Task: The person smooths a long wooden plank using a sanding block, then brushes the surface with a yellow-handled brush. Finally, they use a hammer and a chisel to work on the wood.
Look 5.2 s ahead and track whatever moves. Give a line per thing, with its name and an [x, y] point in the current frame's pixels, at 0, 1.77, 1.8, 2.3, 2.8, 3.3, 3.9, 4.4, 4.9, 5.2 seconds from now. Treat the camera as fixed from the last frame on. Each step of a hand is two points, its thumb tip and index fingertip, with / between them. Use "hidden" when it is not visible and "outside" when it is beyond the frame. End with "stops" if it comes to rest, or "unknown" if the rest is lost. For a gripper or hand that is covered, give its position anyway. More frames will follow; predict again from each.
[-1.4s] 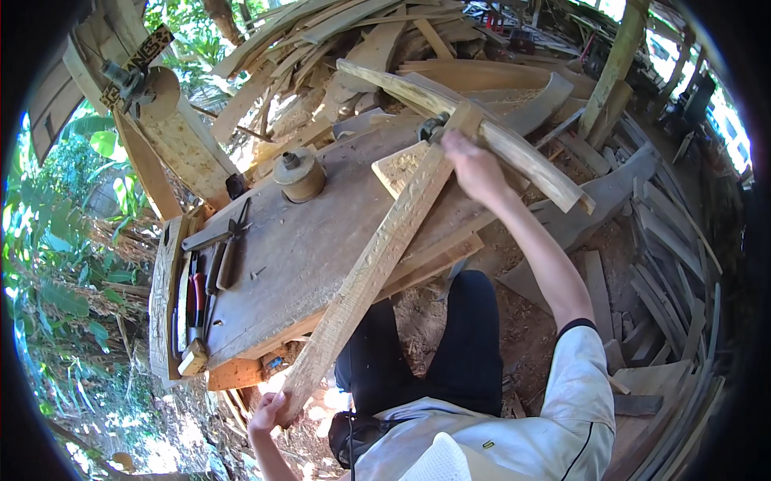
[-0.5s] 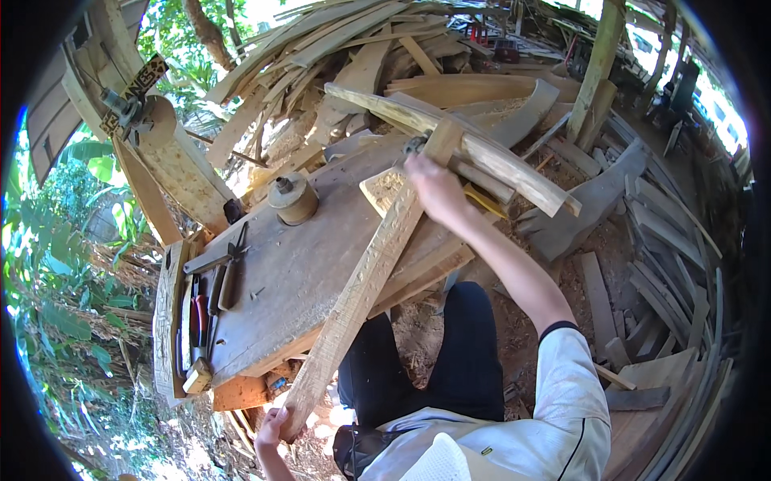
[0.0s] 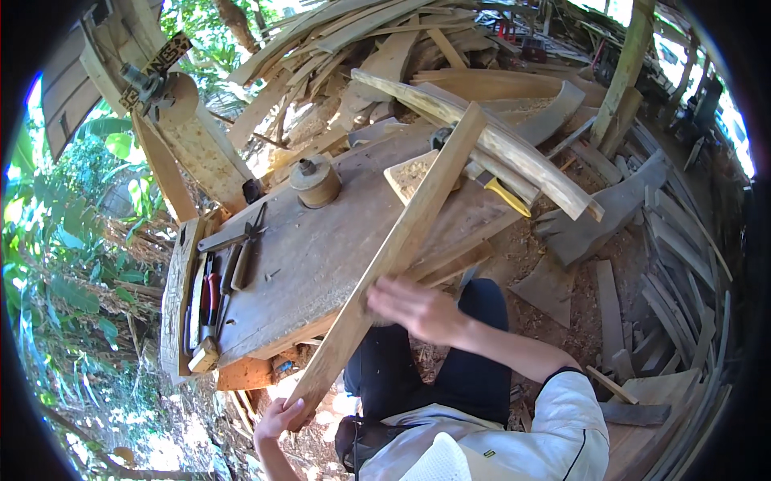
long wooden plank: [390, 265] [413, 247] [413, 246] [408, 239] [410, 239] [406, 254] [397, 277] [398, 260] [388, 256] [384, 262]
round sanding pad: [376, 303] [386, 328] [392, 313] [367, 340] [375, 296] [367, 305] [424, 187] [420, 192] [379, 246] [391, 239]
left hand: [300, 400]/[307, 406] [356, 360]/[372, 360] [354, 360]/[371, 361] [352, 362]/[372, 362] [354, 362]/[374, 366] [321, 396]/[339, 404] [304, 421]/[321, 428] [327, 412]/[324, 392] [330, 393]/[330, 398] [330, 393]/[331, 401]
right hand: [395, 309]/[375, 295] [400, 336]/[380, 320] [404, 328]/[386, 312] [383, 348]/[363, 337] [385, 328]/[367, 314] [384, 306]/[363, 300] [432, 205]/[421, 185] [424, 212]/[415, 192] [393, 251]/[378, 242] [404, 238]/[389, 225]

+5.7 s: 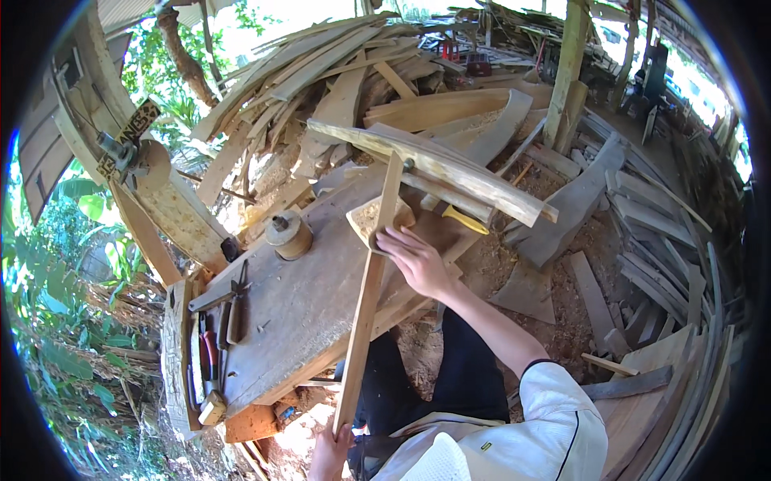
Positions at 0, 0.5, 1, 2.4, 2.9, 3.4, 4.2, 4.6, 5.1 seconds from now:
long wooden plank: [370, 289] [378, 261] [354, 276] [391, 276] [391, 301] [383, 281] [377, 279] [375, 272] [380, 266]
round sanding pad: [381, 240] [452, 272] [454, 270] [416, 288] [405, 288] [364, 305] [410, 182] [403, 177] [433, 148]
left hand: [348, 425]/[343, 427] [342, 397]/[317, 386] [329, 364]/[301, 346] [365, 446]/[381, 424] [358, 395]/[339, 382] [321, 401]/[316, 396] [314, 391]/[310, 384] stops
right hand: [393, 253]/[384, 239] [460, 283]/[451, 267] [464, 277]/[453, 262] [420, 299]/[412, 284] [408, 302]/[401, 286] [377, 317]/[362, 301] [409, 200]/[400, 187] [414, 172]/[404, 167] [428, 163]/[421, 156]

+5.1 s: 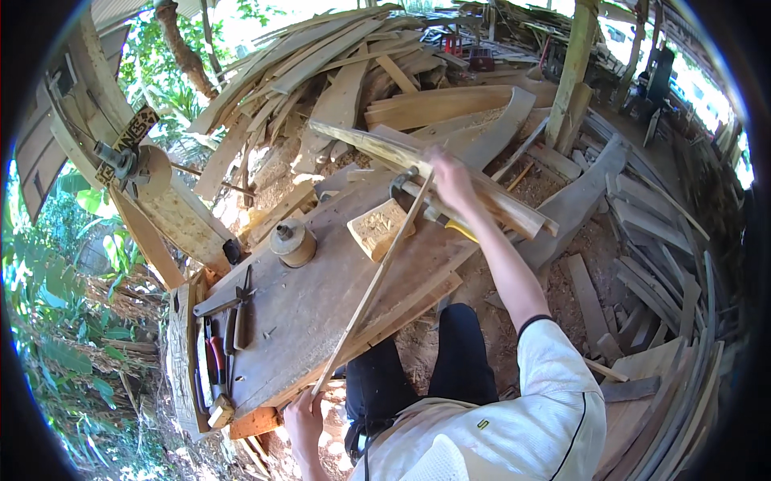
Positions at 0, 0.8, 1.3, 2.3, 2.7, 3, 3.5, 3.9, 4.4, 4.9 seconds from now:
long wooden plank: [379, 274] [380, 283] [378, 283] [377, 274] [361, 290] [358, 286] [362, 286] [363, 284] [360, 289] [365, 284]
round sanding pad: [434, 156] [324, 372] [350, 311] [365, 298] [344, 315] [330, 349] [338, 386] [348, 356] [354, 306] [356, 300]
left hand: [319, 395]/[314, 393] [319, 420]/[308, 423] [333, 422]/[331, 423] [350, 423]/[327, 400] [331, 427]/[348, 407] [316, 418]/[360, 412] [317, 410]/[365, 410] [318, 408]/[362, 409] [319, 407]/[359, 408] [342, 398]/[333, 393]
right hand: [429, 172]/[421, 164] [334, 386]/[314, 379] [362, 334]/[342, 323] [371, 310]/[358, 300] [359, 330]/[341, 319] [346, 354]/[326, 348] [351, 392]/[331, 393] [358, 353]/[344, 351] [365, 318]/[350, 313] [362, 316]/[347, 304]

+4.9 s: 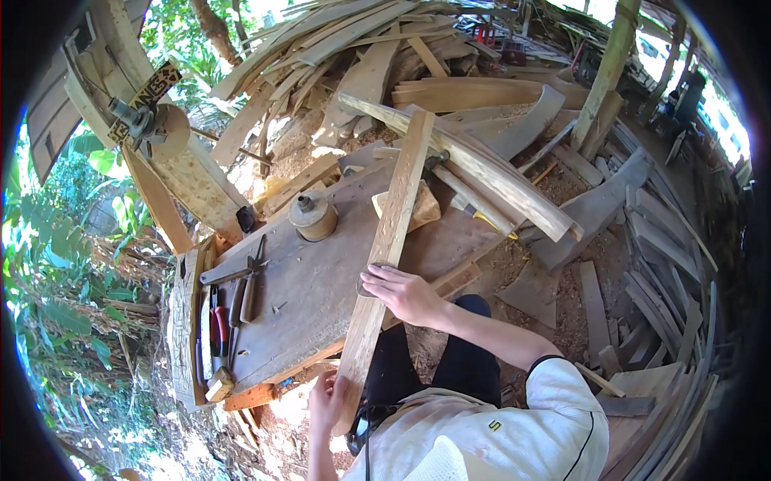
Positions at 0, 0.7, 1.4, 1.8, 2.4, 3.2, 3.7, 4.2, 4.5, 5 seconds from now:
long wooden plank: [383, 265] [374, 276] [369, 277] [363, 279] [362, 292] [371, 289] [339, 284] [337, 278] [334, 284] [341, 272]
round sanding pad: [375, 280] [383, 252] [431, 154] [386, 209] [378, 265] [337, 372] [391, 223] [376, 260] stops
left hand: [347, 380]/[337, 373] [331, 406]/[306, 380] [324, 400]/[300, 370] [324, 406]/[298, 375] [323, 412]/[332, 390] [319, 398]/[326, 406] [317, 409]/[310, 421] [323, 420]/[304, 428] [325, 409]/[298, 413] [323, 396]/[294, 384]
right hand: [379, 297]/[365, 283] [390, 254]/[377, 249] [429, 162]/[424, 159] [402, 214]/[390, 213] [386, 285]/[371, 266] [347, 370]/[330, 362] [398, 243]/[397, 213] [468, 212]/[478, 189] [479, 217]/[491, 192] [503, 236]/[509, 238]

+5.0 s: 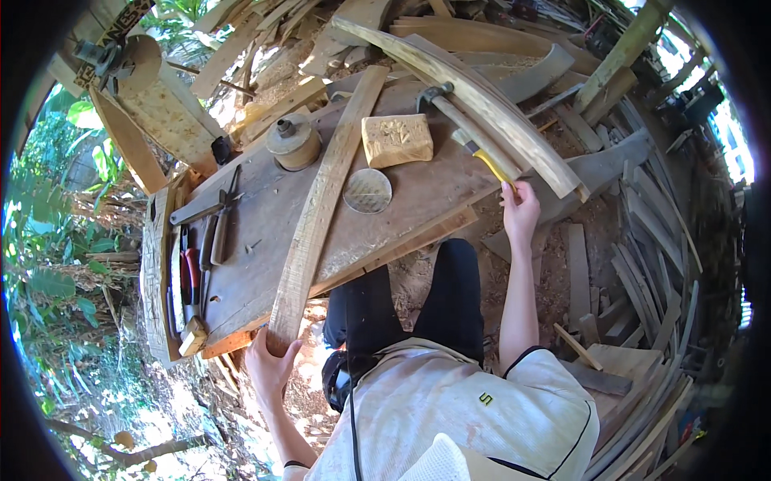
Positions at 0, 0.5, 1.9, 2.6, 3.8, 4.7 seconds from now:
long wooden plank: [320, 207] [316, 207] [390, 204] [389, 203] [385, 209] [385, 209]
yellow-handled brush: [484, 158] [475, 195] [452, 158] [477, 101] [469, 125] [412, 211]
left hand: [300, 345]/[270, 333] [300, 334]/[266, 318] [326, 324]/[303, 301] [329, 322]/[301, 297] stops
right hand: [500, 182]/[506, 184] [515, 217]/[516, 215] [462, 148]/[460, 145] [488, 80]/[487, 83] [461, 125]/[458, 120] [419, 217]/[411, 208]

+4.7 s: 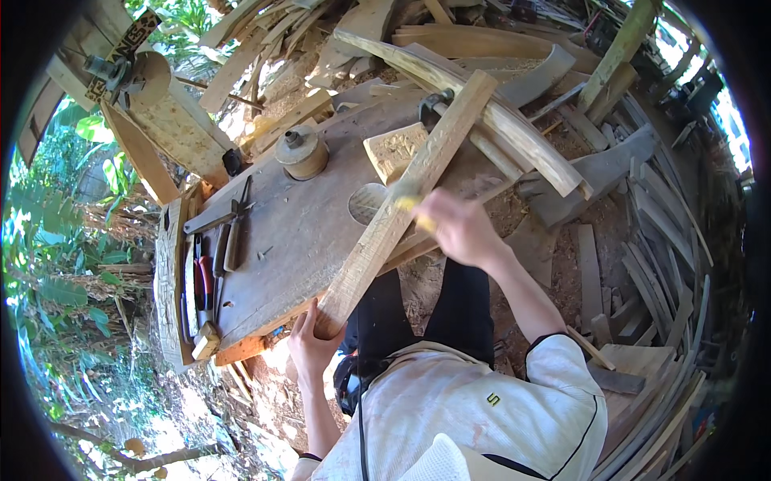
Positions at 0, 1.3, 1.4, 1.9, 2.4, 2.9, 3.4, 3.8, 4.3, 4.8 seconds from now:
long wooden plank: [395, 214] [391, 225] [393, 227] [387, 226] [376, 211] [382, 209] [388, 194] stops
yellow-handled brush: [412, 208] [392, 252] [350, 316] [332, 361] [444, 213] [380, 260] [368, 279] [384, 271] [408, 232] [422, 222]
left hand: [343, 325]/[315, 299] [326, 362]/[289, 350] [328, 362]/[290, 351] [325, 366]/[282, 349] [308, 361]/[277, 345] [299, 342]/[333, 355] [300, 331]/[344, 351] [305, 332]/[342, 343] [303, 339]/[337, 335] [310, 343]/[338, 339]
right hand: [427, 220]/[418, 211] [396, 282]/[393, 272] [368, 339]/[358, 332] [366, 369]/[349, 366] [477, 226]/[469, 214] [414, 234]/[404, 230] [390, 270]/[384, 266] [407, 257]/[399, 255] [435, 224]/[427, 222] [444, 218]/[435, 213]

